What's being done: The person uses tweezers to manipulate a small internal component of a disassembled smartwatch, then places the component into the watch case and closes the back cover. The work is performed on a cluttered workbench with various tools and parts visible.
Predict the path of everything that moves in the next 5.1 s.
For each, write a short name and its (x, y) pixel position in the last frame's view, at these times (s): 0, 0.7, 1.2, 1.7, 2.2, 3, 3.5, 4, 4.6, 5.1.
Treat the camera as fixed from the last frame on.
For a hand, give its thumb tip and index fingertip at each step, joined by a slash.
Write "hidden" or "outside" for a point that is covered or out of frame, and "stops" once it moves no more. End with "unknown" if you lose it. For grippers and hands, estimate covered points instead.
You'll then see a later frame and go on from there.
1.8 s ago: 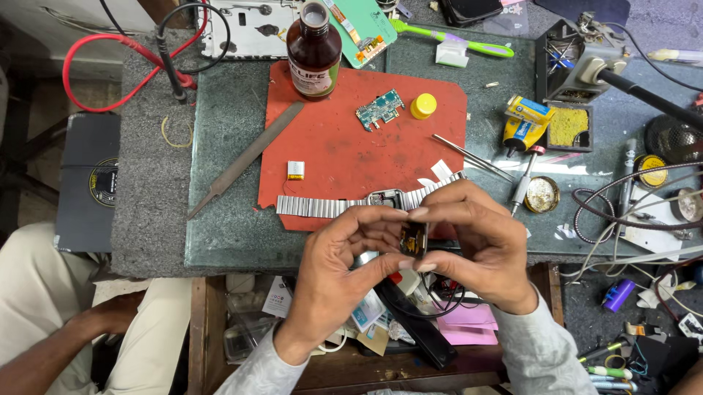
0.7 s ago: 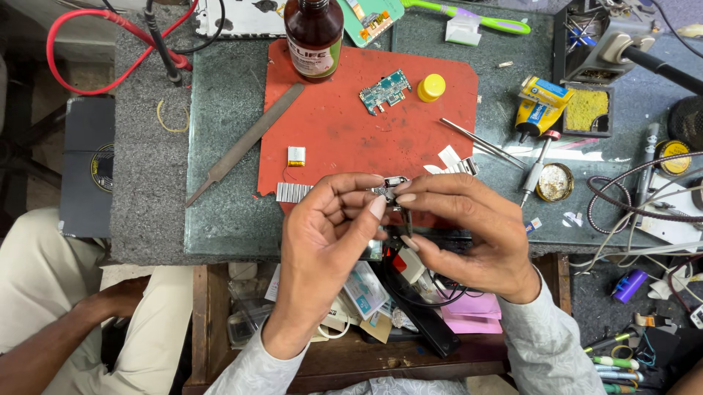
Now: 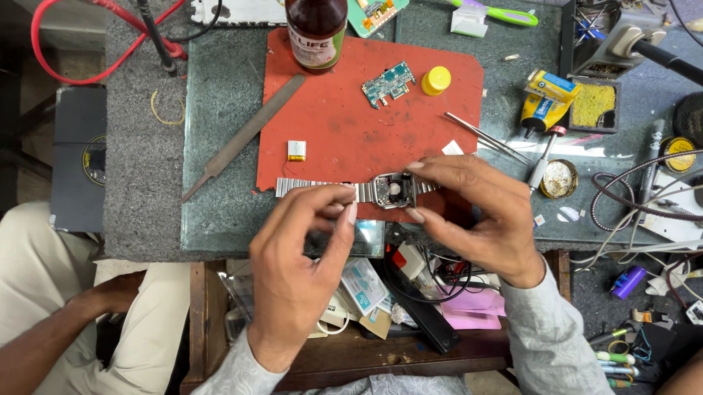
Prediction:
smartwatch case with silver metal band: (391, 191) (374, 193) (378, 194) (377, 197) (379, 198) (379, 198) (382, 198) (382, 200) (388, 196) (389, 195)
black smartwatch screen panel: (412, 190) (383, 190) (391, 185) (389, 185) (391, 186) (390, 186) (390, 182) (389, 183) (391, 175) (392, 174)
left hand: (355, 214)/(349, 191) (363, 219)/(360, 178) (365, 221)/(362, 184) (362, 220)/(364, 183) (351, 208)/(362, 186) (353, 210)/(361, 187) (352, 210)/(358, 191) (354, 214)/(358, 198) (359, 204)/(367, 185) (358, 206)/(367, 187)
right hand: (418, 213)/(419, 168) (397, 210)/(385, 164) (401, 203)/(396, 165) (401, 203)/(396, 167) (401, 204)/(396, 168) (399, 203)/(397, 169) (398, 199)/(394, 167) (399, 199)/(393, 170) (401, 191)/(397, 164) (400, 192)/(397, 163)

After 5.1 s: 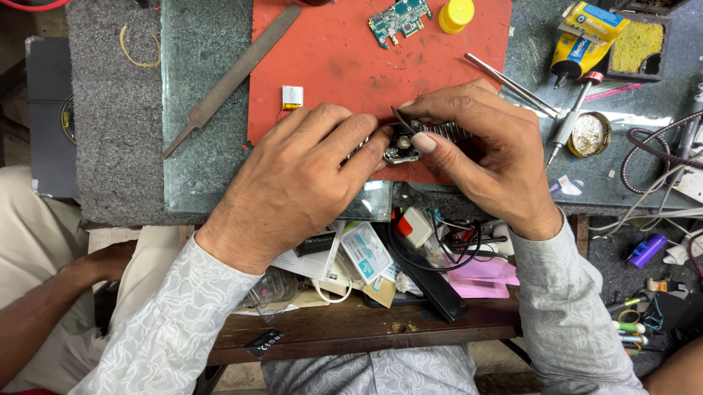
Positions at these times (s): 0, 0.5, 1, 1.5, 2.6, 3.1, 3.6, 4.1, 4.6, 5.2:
left hand: (365, 158)/(376, 135) (375, 164)/(377, 139) (366, 156)/(376, 138) (374, 166)/(383, 127) (367, 156)/(376, 135) (370, 170)/(378, 142) (371, 164)/(375, 146) (383, 175)/(367, 146) (370, 181)/(375, 143) (385, 182)/(366, 149)

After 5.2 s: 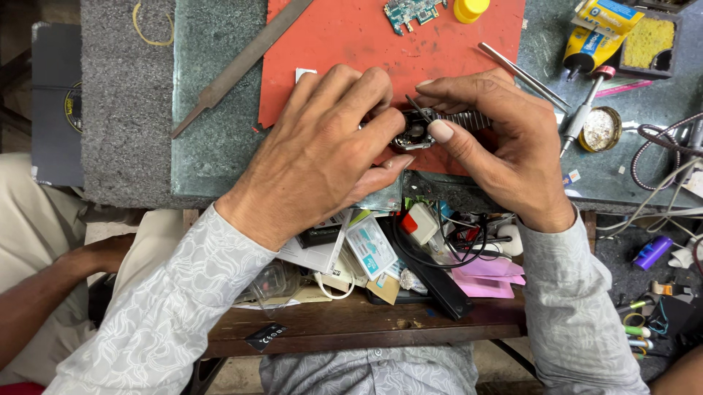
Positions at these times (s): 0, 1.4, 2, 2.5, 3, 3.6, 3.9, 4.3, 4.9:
smartwatch case with silver metal band: (413, 132) (413, 141) (413, 141) (419, 130) (420, 135) (425, 128) (430, 122) (443, 119) (443, 119)
black smartwatch screen panel: (418, 109) (385, 141) (385, 141) (391, 134) (388, 134) (395, 122) (400, 118) (416, 108) (416, 108)
small silver battery with yellow tape: (304, 76) (304, 76) (304, 76) (304, 76) (304, 76) (304, 76) (304, 76) (304, 76) (350, 108)
left hand: (403, 166)/(386, 130) (372, 285)/(373, 264) (242, 240)/(241, 203) (426, 157)/(424, 85) (417, 156)/(418, 92) (413, 149)/(423, 78) (417, 154)/(422, 77) (330, 69)/(312, 24) (377, 104)/(382, 77)
right hand: (434, 126)/(431, 85) (489, 126)/(490, 120) (491, 132)/(496, 123) (473, 138)/(480, 121) (449, 154)/(451, 133) (450, 154)/(460, 130) (491, 131)/(500, 111) (519, 121)/(526, 107) (510, 125)/(520, 110)

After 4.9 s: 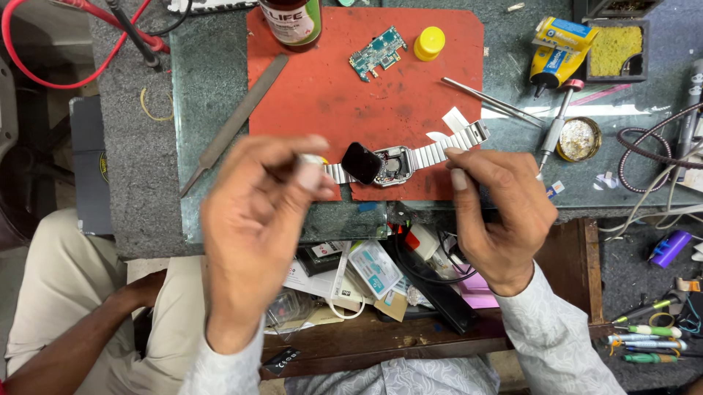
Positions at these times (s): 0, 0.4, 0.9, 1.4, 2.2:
black smartwatch screen panel: (360, 162) (360, 162) (362, 161) (362, 163) (373, 139)
left hand: (311, 173)/(313, 149) (286, 201)/(279, 192) (292, 180)/(261, 160) (296, 185)/(256, 182) (371, 65)/(352, 52)
right hand: (454, 164)/(457, 152) (460, 155)/(466, 119) (459, 157)/(483, 127) (468, 156)/(475, 129) (408, 250)/(428, 234)

